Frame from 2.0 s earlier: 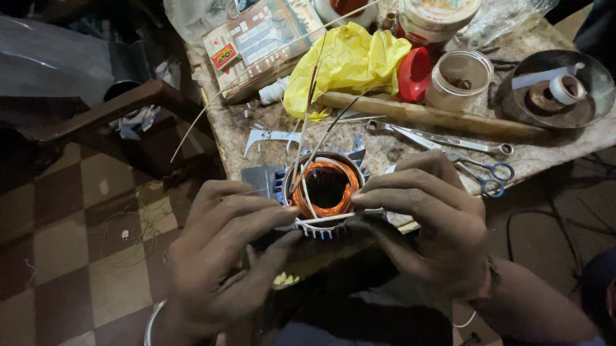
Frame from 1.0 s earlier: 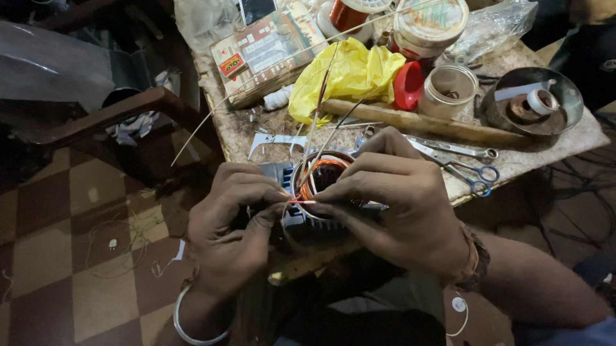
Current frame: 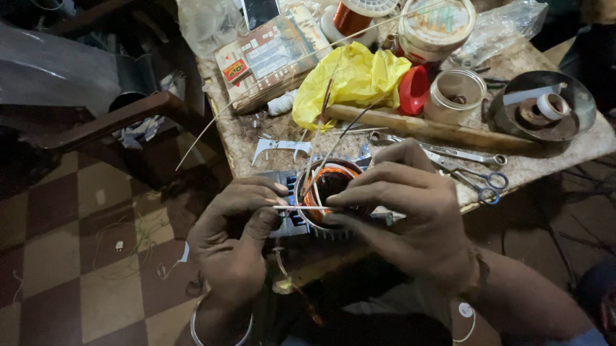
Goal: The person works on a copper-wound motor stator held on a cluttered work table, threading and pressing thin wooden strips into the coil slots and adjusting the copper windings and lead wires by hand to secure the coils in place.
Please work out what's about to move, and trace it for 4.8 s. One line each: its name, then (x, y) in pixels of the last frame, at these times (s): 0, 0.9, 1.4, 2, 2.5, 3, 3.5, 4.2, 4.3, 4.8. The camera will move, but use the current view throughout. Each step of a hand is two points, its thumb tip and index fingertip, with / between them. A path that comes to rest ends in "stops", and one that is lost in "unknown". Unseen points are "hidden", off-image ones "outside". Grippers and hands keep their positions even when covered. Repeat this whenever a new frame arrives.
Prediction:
white insulating sleeve on a lead wire: (302, 208) (309, 211) (311, 213) (344, 217) (343, 217) (339, 215) (342, 214) (346, 215) (346, 215) (319, 213)
left hand: (275, 206)/(269, 203) (271, 211)/(268, 212) (272, 220)/(265, 219) (316, 237)/(323, 217) (335, 237)/(325, 215) (314, 229)/(326, 208) (340, 220)/(330, 206) (348, 224)/(336, 208) (348, 222)/(336, 208) (293, 219)/(281, 197)
right hand: (334, 222)/(336, 198) (353, 221)/(357, 207) (358, 223)/(362, 207) (353, 238)/(362, 212) (355, 226)/(363, 208) (352, 227)/(356, 199) (358, 228)/(359, 206) (352, 231)/(362, 211) (358, 232)/(364, 210) (359, 224)/(367, 190)

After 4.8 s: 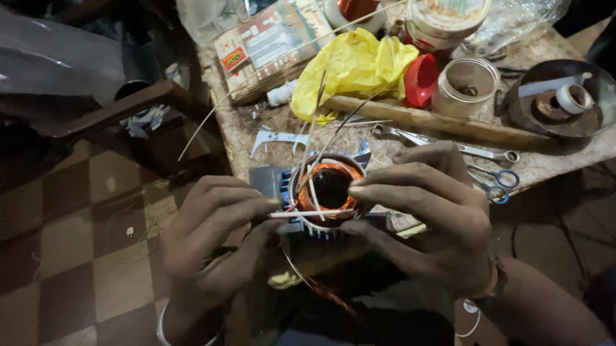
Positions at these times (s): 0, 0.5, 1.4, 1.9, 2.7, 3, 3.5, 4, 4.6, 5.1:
white insulating sleeve on a lead wire: (310, 213) (309, 219) (309, 214) hidden hidden hidden (287, 220) (294, 222) (285, 214) (288, 211)
red lead wire: hidden hidden hidden hidden (214, 203) (214, 203) (214, 203) (214, 203) (234, 193) (240, 197)
left hand: (284, 218)/(270, 196) (290, 224)/(278, 210) (283, 221)/(270, 208) (241, 217)/(239, 195) (228, 217)/(215, 208) (222, 222)/(209, 215) (229, 233)/(217, 230) (202, 284)/(176, 282) (223, 193)/(223, 178) (225, 203)/(224, 192)
right hand: (352, 225)/(361, 191) (305, 241)/(301, 216) (339, 224)/(325, 207) (286, 260)/(236, 241) (284, 219)/(265, 202) (328, 203)/(298, 182) (311, 236)/(302, 214) (324, 247)/(302, 221) (307, 225)/(298, 215) (300, 225)/(289, 209)

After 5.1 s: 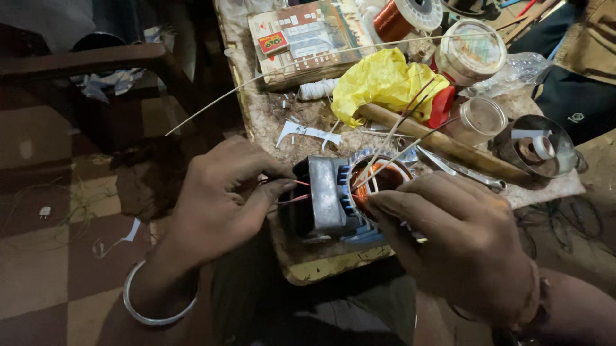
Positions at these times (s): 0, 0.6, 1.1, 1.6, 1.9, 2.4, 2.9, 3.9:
white insulating sleeve on a lead wire: (367, 203) (375, 199) (376, 203) (377, 208) (375, 212) (377, 212) (378, 210) (386, 201)
red lead wire: (300, 183) (272, 170) (294, 181) (280, 176) (279, 176) (273, 174) (273, 171) hidden
left hand: (277, 187)/(282, 175) (247, 171)/(248, 164) (276, 174)/(280, 169) (246, 168)/(248, 161) (239, 166)/(243, 159) (239, 166)/(239, 160) (239, 162)/(239, 154) (295, 197)/(304, 179)
right hand: (376, 218)/(376, 200) (383, 226)/(381, 207) (382, 219)/(380, 203) (389, 230)/(394, 210) (404, 242)/(401, 219) (407, 240)/(410, 218) (406, 233)/(412, 219) (387, 220)/(409, 208)

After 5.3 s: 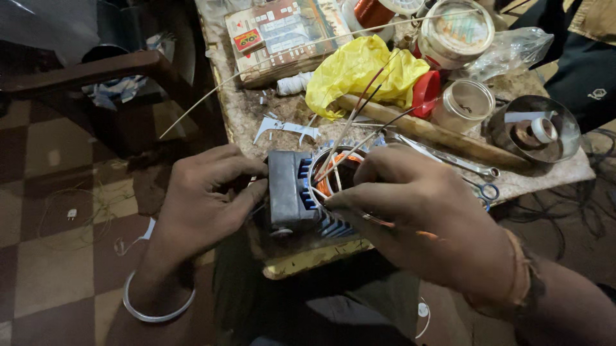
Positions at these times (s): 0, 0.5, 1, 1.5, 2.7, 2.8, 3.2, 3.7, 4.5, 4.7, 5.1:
white insulating sleeve on a lead wire: (321, 195) (336, 203) (330, 199) (327, 203) (315, 190) (315, 189) (315, 188) (315, 188) (337, 206) stops
red lead wire: hidden hidden hidden hidden (246, 184) (245, 184) (245, 187) (258, 186) (256, 188) (263, 173) (263, 173)
left hand: (265, 184)/(266, 171) (260, 187)/(262, 175) (259, 187)/(262, 174) (260, 183)/(262, 172) (268, 186)/(268, 172) (268, 187)/(271, 173) (266, 187)/(269, 176) (269, 188)/(270, 179) (251, 193)/(254, 183) (270, 193)/(255, 173) (342, 252)/(326, 205)
right hand: (346, 220)/(333, 204) (360, 203)/(346, 183) (363, 224)/(358, 206) (372, 231)/(350, 211) (328, 204)/(343, 186) (325, 207)/(342, 190) (321, 202)/(335, 186) (349, 233)/(329, 192) (408, 241)/(389, 206) (391, 251)/(369, 215) (376, 249)/(378, 212)

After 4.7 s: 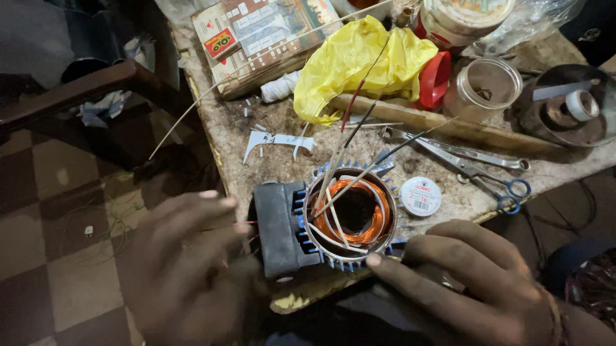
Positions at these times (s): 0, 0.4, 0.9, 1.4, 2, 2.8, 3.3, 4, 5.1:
red lead wire: (248, 223) (248, 223) (248, 223) (244, 227) (239, 232) (213, 227) (198, 224) stops
white-sleeved red lead wire: (342, 133) (342, 133) (342, 133) (342, 133) (342, 133) (342, 133) (337, 168) (277, 193) (236, 222)
white-sleeved black lead wire: (363, 173) (363, 173) (363, 173) (363, 173) (345, 197) (370, 220) (380, 189) (387, 187) (378, 215)
white-sleeved black lead wire: (345, 147) (345, 147) (345, 147) (345, 147) (345, 147) (345, 147) (345, 147) (347, 161) (395, 256)
left hand: (259, 244)/(237, 225) (351, 303)/(327, 250) (355, 291)/(335, 253) (302, 285)/(275, 244) (233, 264)/(218, 250) (281, 236)/(281, 214) (334, 196)/(317, 180) (291, 203)/(298, 167) (251, 237)/(266, 206)
right hand: (409, 292)/(380, 259) (391, 293)/(389, 254) (428, 256)/(437, 233) (418, 278)/(413, 245) (393, 189)/(360, 166) (495, 249)/(520, 227) (440, 199)/(443, 176) (368, 151)/(362, 122) (349, 232)/(332, 211)

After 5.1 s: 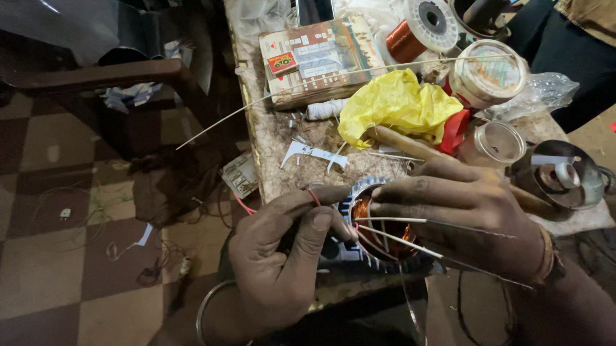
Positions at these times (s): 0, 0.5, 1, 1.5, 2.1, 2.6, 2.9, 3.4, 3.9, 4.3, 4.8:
white-sleeved red lead wire: (317, 201) (319, 184) (356, 165) (407, 186) (422, 195) (415, 192) (415, 191) (407, 193) (410, 192) (412, 199) (408, 202)
white-sleeved black lead wire: (424, 221) (438, 218) stops
left hand: (325, 216)/(338, 195) (335, 194)/(336, 176) (356, 184)/(358, 171) (404, 198)/(415, 179) (414, 204)/(426, 185) (407, 197)/(415, 186) (406, 199)/(416, 185) (399, 199)/(400, 191) (398, 202)/(397, 192) (400, 203)/(403, 194) (401, 201)/(403, 193)
right hand: (391, 234)/(380, 214) (383, 152)/(373, 144) (452, 208)/(454, 187) (462, 215)/(466, 190) (472, 206)/(484, 187) (473, 196)/(480, 181) (471, 191)/(480, 179) (468, 186)/(475, 169) (437, 185)/(440, 168) (440, 196)/(449, 179) (432, 171)/(434, 156)

